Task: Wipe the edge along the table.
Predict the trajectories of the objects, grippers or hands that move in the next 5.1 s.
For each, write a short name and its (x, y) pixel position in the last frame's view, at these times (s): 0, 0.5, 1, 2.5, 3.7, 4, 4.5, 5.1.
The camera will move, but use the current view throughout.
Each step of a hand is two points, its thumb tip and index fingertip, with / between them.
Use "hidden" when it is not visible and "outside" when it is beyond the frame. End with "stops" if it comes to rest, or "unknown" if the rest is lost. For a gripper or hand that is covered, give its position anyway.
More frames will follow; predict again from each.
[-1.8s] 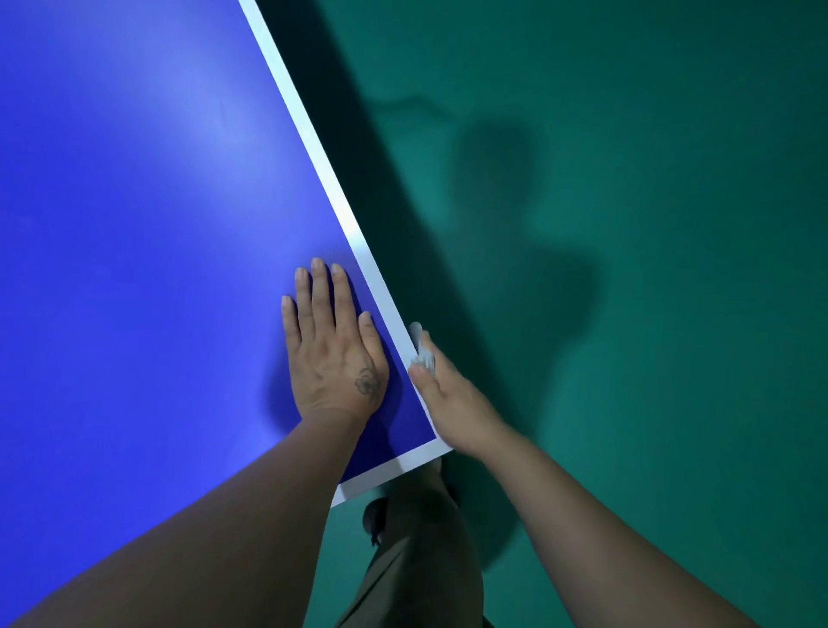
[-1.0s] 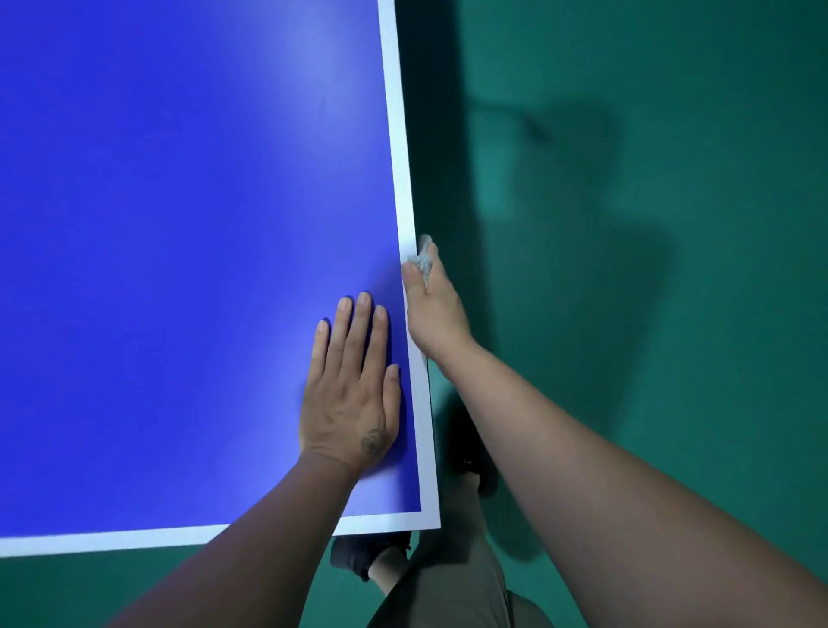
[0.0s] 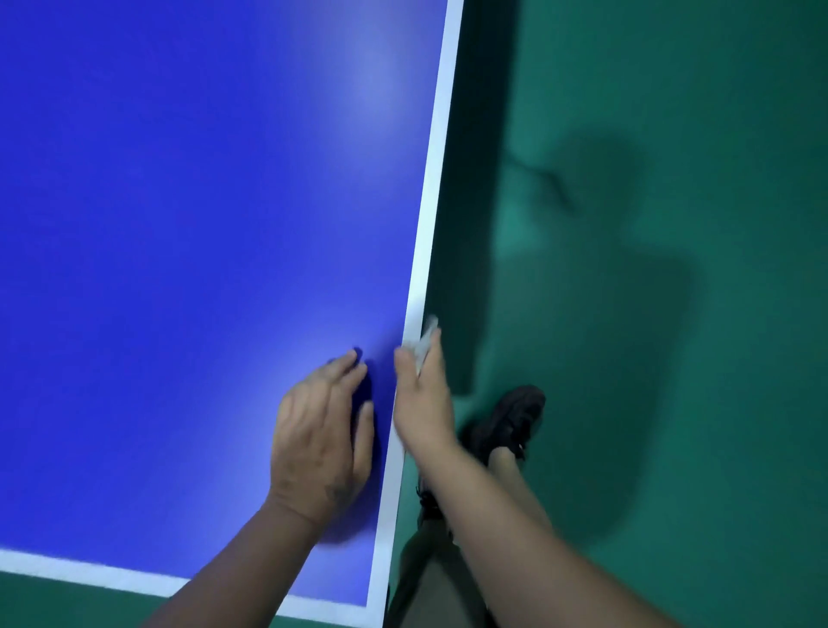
small gray cloth: (424, 343) (436, 220) (439, 236) outside outside outside outside outside
left hand: (361, 400)/(356, 359) (395, 90)/(377, 50) (397, 83)/(374, 50) (381, 91)/(371, 58) outside outside outside outside
right hand: (403, 344)/(435, 316) (420, 212)/(445, 199) (423, 235)/(446, 217) outside outside outside outside outside

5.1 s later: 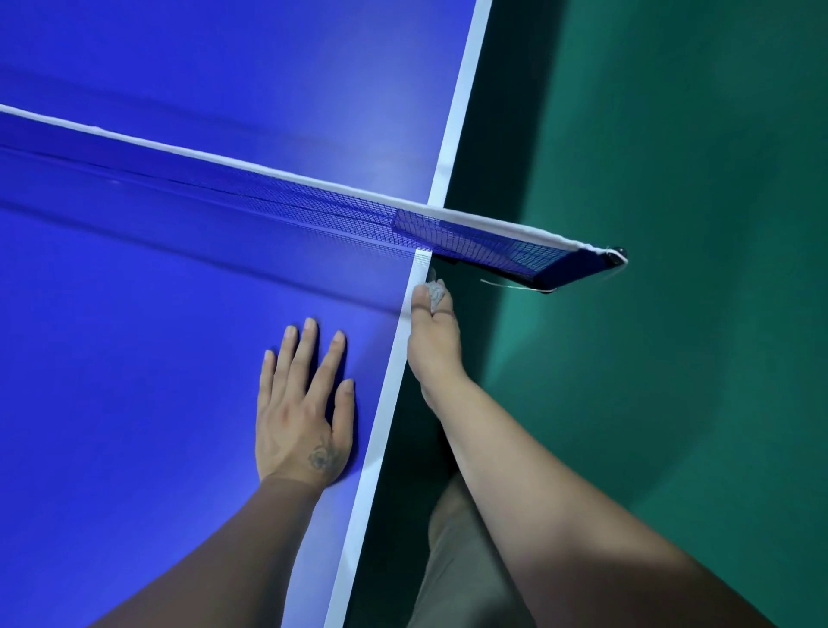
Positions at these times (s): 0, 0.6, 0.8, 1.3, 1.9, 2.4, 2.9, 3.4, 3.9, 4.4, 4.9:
small gray cloth: (433, 293) (596, 292) (567, 206) (462, 155) (470, 100) (469, 104) outside outside outside outside outside
left hand: (339, 378)/(329, 331) (319, 321)/(297, 292) (282, 56)/(293, 47) (434, 25)/(433, 7) (419, 20)/(415, 0) (419, 16)/outside (428, 19)/outside outside outside outside outside
right hand: (421, 287)/(435, 276) (618, 271)/(587, 282) (579, 181)/(554, 205) (451, 153)/(467, 149) (462, 95)/(484, 89) (460, 101)/(484, 94) outside outside outside outside outside

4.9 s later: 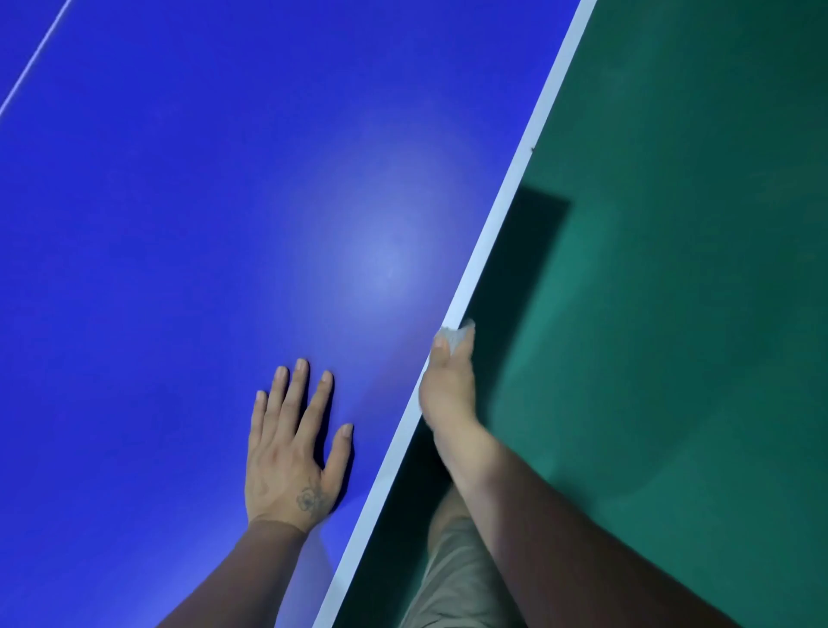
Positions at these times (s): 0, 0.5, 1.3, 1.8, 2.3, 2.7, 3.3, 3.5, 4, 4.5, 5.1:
small gray cloth: (454, 337) (488, 258) (502, 229) (548, 120) (556, 102) (580, 43) (583, 29) outside (594, 14) outside outside
left hand: (339, 423)/(320, 372) (391, 273)/(378, 238) (516, 83)/(502, 48) (511, 87)/(501, 52) (505, 94)/(497, 55) (506, 93)/(498, 55) (509, 91)/(494, 62) (511, 90)/(493, 66) outside outside outside
right hand: (445, 340)/(468, 322) (484, 252)/(504, 244) (498, 226)/(520, 216) (540, 117)/(566, 110) (551, 93)/(570, 93) (573, 33)/(592, 40) (578, 21)/(601, 25) outside (584, 4)/(605, 7) outside outside

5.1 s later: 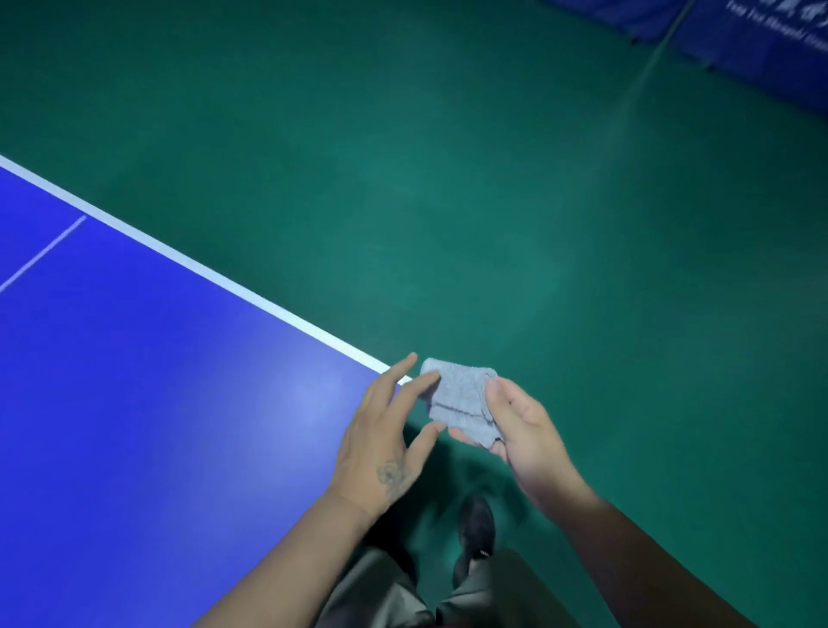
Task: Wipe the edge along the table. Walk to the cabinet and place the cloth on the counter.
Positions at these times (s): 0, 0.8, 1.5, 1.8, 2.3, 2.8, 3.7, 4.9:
small gray cloth: (462, 399) (567, 418) (506, 546) outside outside hidden hidden hidden
left hand: (439, 423)/(435, 375) (526, 413)/(515, 404) (500, 597)/(499, 583) outside unknown
right hand: (490, 388)/(464, 387) (588, 441)/(575, 418) (530, 507)/(531, 534) outside outside unknown

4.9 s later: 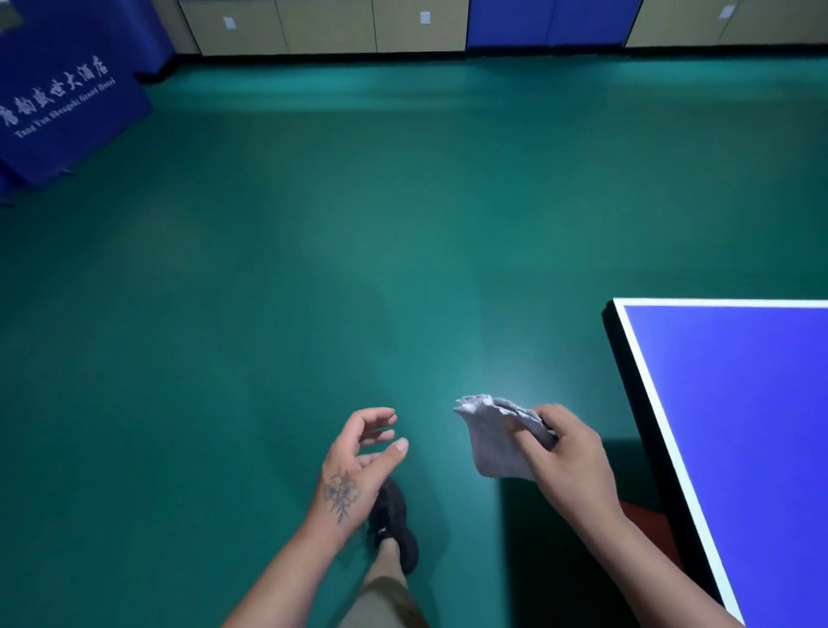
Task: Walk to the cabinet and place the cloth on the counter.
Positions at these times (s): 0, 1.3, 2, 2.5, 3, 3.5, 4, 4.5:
small gray cloth: (499, 436) (584, 83) (630, 23) outside outside outside outside outside
left hand: (403, 447)/(395, 421) (549, 69)/(544, 75) (599, 18)/(598, 19) outside outside outside outside outside
right hand: (518, 429)/(531, 444) (593, 77)/(596, 84) (637, 20)/(645, 25) outside outside outside outside outside

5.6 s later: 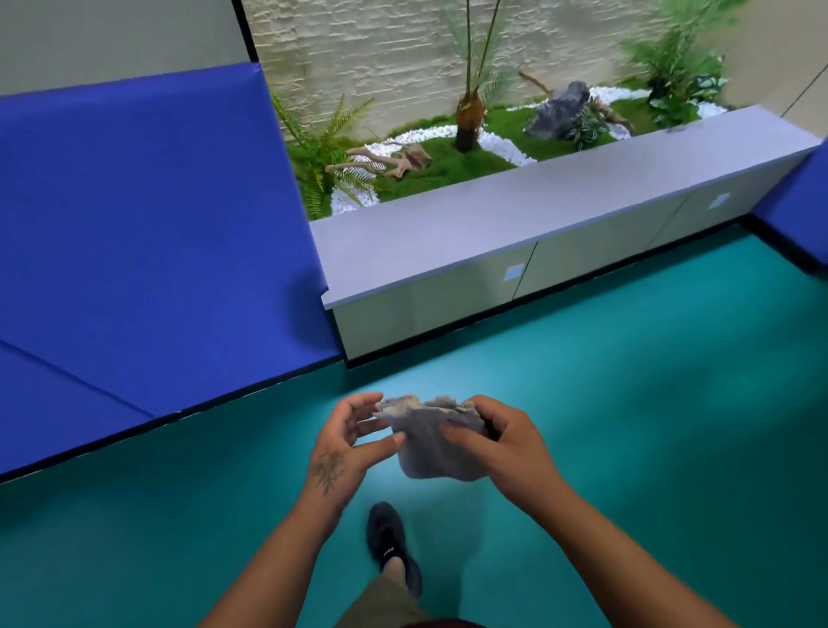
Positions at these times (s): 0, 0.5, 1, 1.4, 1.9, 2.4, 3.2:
small gray cloth: (437, 436) (427, 285) (460, 202) (447, 202) (410, 224) (393, 244) (393, 245)
left hand: (404, 442)/(381, 400) (420, 277)/(414, 276) (451, 179)/(449, 186) (438, 197)/(420, 189) (400, 231)/(397, 223) (383, 259)/(380, 242) (390, 249)/(378, 243)
right hand: (447, 426)/(471, 441) (440, 265)/(443, 280) (463, 185)/(470, 193) (448, 186)/(451, 185) (421, 229)/(416, 217) (404, 244)/(399, 236) (401, 252)/(398, 239)

